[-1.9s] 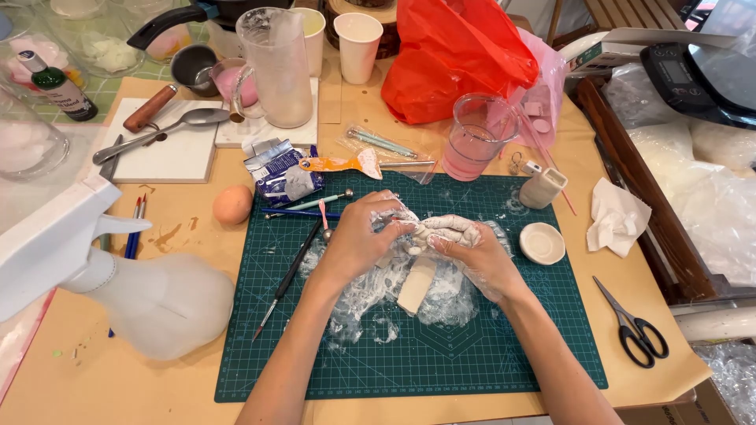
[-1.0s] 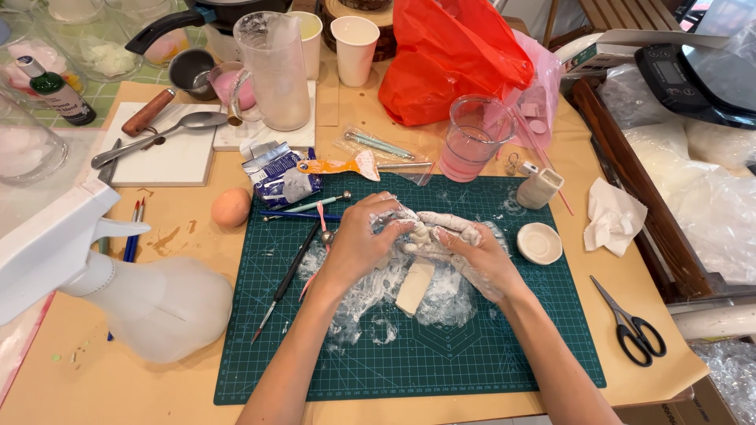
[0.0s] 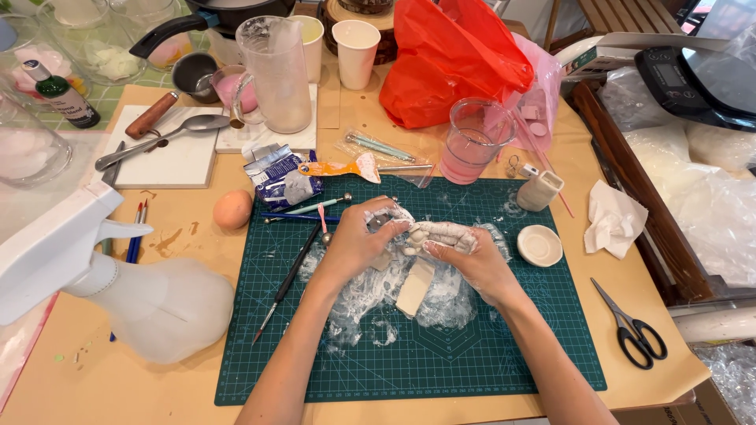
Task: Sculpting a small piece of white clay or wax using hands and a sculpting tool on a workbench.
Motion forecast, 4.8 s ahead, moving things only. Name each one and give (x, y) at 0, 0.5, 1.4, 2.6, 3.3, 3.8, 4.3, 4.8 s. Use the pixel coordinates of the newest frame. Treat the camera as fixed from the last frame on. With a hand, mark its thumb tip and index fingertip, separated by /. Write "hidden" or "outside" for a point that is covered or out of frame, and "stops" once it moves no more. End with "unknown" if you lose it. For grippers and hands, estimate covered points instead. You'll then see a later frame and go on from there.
small white clay figure: (417, 237) (415, 240) (415, 242) (413, 245) (424, 252) (426, 249) (422, 247) (421, 243)
left hand: (407, 227)/(397, 211) (408, 232)/(401, 215) (406, 231)/(403, 215) (403, 233)/(401, 217) (416, 243)/(413, 222) (417, 240)/(416, 232) (419, 239)/(411, 229) (408, 232)/(408, 221)
right hand: (427, 248)/(416, 232) (426, 251)/(415, 235) (430, 244)/(417, 236) (429, 247)/(416, 239) (442, 249)/(424, 247) (442, 246)/(422, 245) (438, 248)/(422, 242) (437, 243)/(424, 238)

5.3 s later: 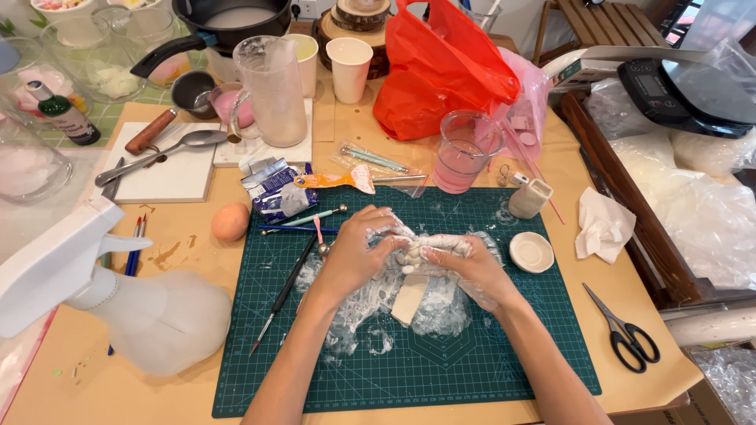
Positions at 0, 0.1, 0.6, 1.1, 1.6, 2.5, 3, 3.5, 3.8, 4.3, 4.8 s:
small white clay figure: (412, 253) (412, 254) (414, 253) (414, 257) (415, 256) (415, 255) (412, 256) (436, 225) (440, 219) stops
pink plastic sculpting tool: (306, 293) (306, 293) (306, 293) (306, 293) (306, 293) (306, 293) (306, 293) (306, 293) (306, 293) (323, 283) (340, 274)
tiny clay disc: hidden hidden hidden hidden hidden hidden hidden (402, 237) (405, 231) (410, 222) (410, 222)
left hand: (399, 245)/(402, 235) (398, 247)/(401, 239) (404, 244)/(396, 236) (406, 250)/(401, 230) (406, 248)/(400, 229) (410, 246)/(404, 246) (407, 241)/(401, 240) (401, 236)/(398, 237) (406, 233)/(399, 221) (365, 221)/(368, 205) (327, 269)/(310, 269)
right hand: (427, 254)/(412, 248) (427, 255)/(412, 249) (429, 253)/(413, 246) (426, 262)/(413, 253) (425, 261)/(414, 253) (425, 261)/(413, 253) (424, 264)/(412, 250) (459, 226)/(439, 215) (462, 222)/(443, 210) (468, 220)/(447, 209) (462, 225)/(443, 209)

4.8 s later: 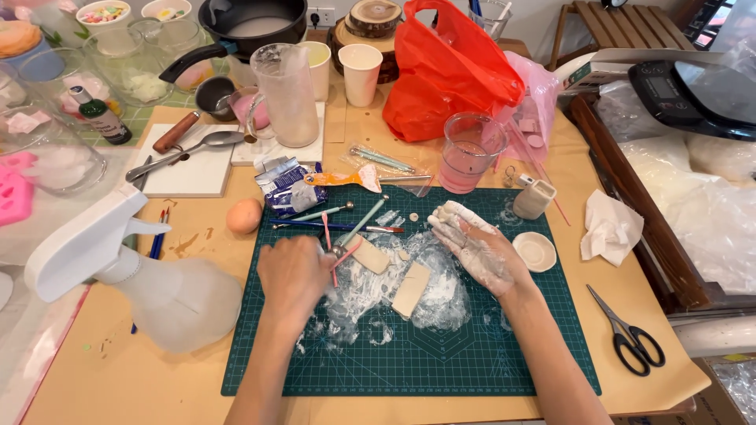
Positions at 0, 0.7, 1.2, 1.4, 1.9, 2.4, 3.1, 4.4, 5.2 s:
small white clay figure: (443, 216) (448, 215) (440, 221) (440, 221) (440, 222) (439, 225) (429, 230) (443, 220) (438, 227)
pink plastic sculpting tool: (339, 261) (359, 163) (424, 135) (461, 122) (448, 124) (420, 134) (390, 198) hidden hidden
left hand: (332, 261)/(316, 261) (360, 160)/(360, 159) (423, 125)/(417, 126) (472, 119)/(459, 119) (460, 131)/(444, 129) (423, 120)/(416, 133) (397, 193)/(387, 194) (390, 215)/(395, 208) (405, 212)/(408, 208)
right hand: (462, 220)/(446, 206) (467, 216)/(450, 207) (451, 227)/(440, 214) (451, 226)/(440, 215) (452, 227)/(440, 215) (448, 230)/(436, 219) (434, 237)/(426, 225) (451, 225)/(445, 208) (448, 229)/(439, 219)

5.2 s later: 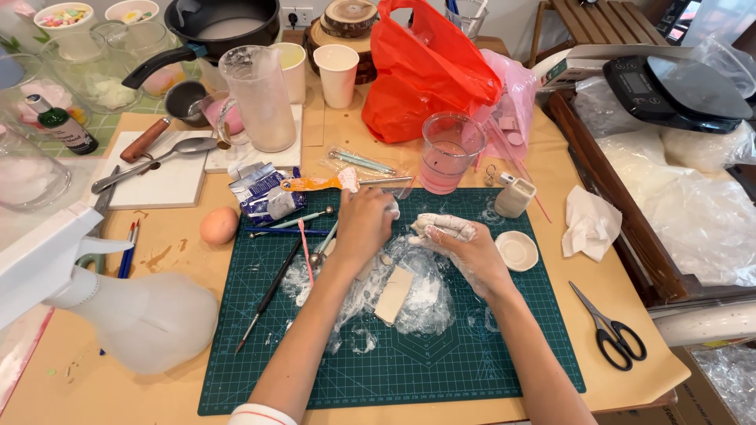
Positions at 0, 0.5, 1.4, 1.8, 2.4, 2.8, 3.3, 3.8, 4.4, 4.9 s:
small white clay figure: (421, 229) (411, 236) (411, 240) (413, 237) (414, 244) (414, 244) (415, 241) (418, 239) stops
left hand: (387, 214)/(390, 210) (402, 221)/(398, 215) (404, 227)/(400, 217) (406, 224)/(403, 212) (412, 234)/(417, 226) stops
right hand: (430, 231)/(421, 221) (423, 241)/(412, 226) (421, 244)/(412, 233) (424, 240)/(414, 229) (426, 246)/(412, 241) (427, 243)/(412, 237) (427, 243)/(413, 237) (434, 234)/(418, 233) (430, 234)/(416, 228) (426, 237)/(412, 230)

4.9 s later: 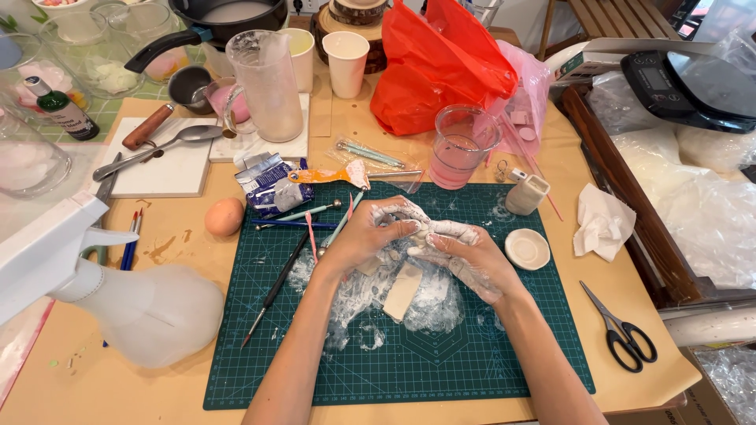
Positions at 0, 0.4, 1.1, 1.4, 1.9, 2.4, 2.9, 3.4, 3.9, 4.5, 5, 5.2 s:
small white clay figure: (421, 235) (421, 232) (425, 230) (426, 229) (433, 221) (432, 220) (432, 216) (422, 227) (421, 237) stops
left hand: (418, 229)/(421, 224) (418, 224)/(421, 221) (421, 225)/(424, 218) (423, 220)/(421, 217) (427, 228)/(416, 208) (425, 226)/(416, 208) (416, 218)/(411, 204) (419, 213)/(415, 207) (420, 224)/(418, 224) stops
right hand: (433, 238)/(418, 230) (433, 237)/(421, 227) (441, 225)/(423, 224) (441, 226)/(425, 224) (448, 221)/(431, 213) (449, 221)/(429, 215) (455, 218)/(433, 209) (433, 233)/(420, 222) (426, 244)/(416, 232) stops

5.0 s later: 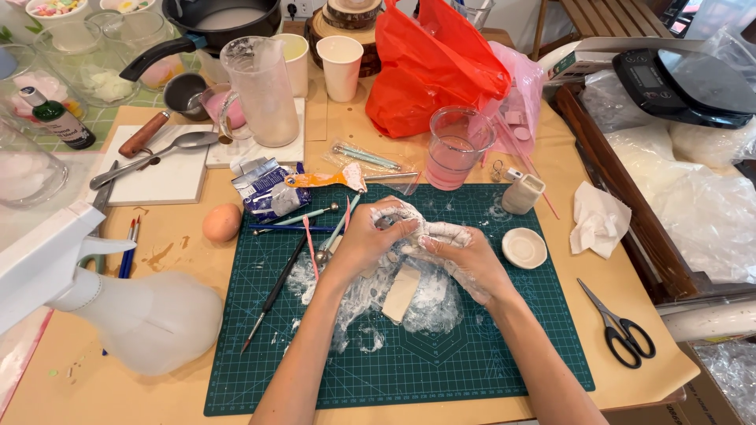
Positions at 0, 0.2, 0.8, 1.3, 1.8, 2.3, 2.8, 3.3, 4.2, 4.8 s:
small white clay figure: (418, 237) (419, 237) (421, 233) (423, 229) (429, 219) (430, 218) (430, 217) (429, 215) (436, 214) (439, 213)
left hand: (417, 225)/(417, 223) (417, 227)/(415, 226) (417, 228)/(416, 221) (418, 224)/(421, 216) (416, 223)/(410, 215) (415, 218)/(413, 211) (416, 222)/(410, 211) (414, 217)/(405, 207) (421, 224)/(422, 215) (427, 224)/(420, 222)
right hand: (425, 242)/(414, 232) (426, 243)/(416, 234) (432, 234)/(415, 229) (436, 227)/(416, 227) (444, 222)/(426, 213) (446, 221)/(428, 211) (445, 222)/(428, 212) (444, 222)/(424, 210) (444, 221)/(432, 205) (444, 223)/(441, 206)

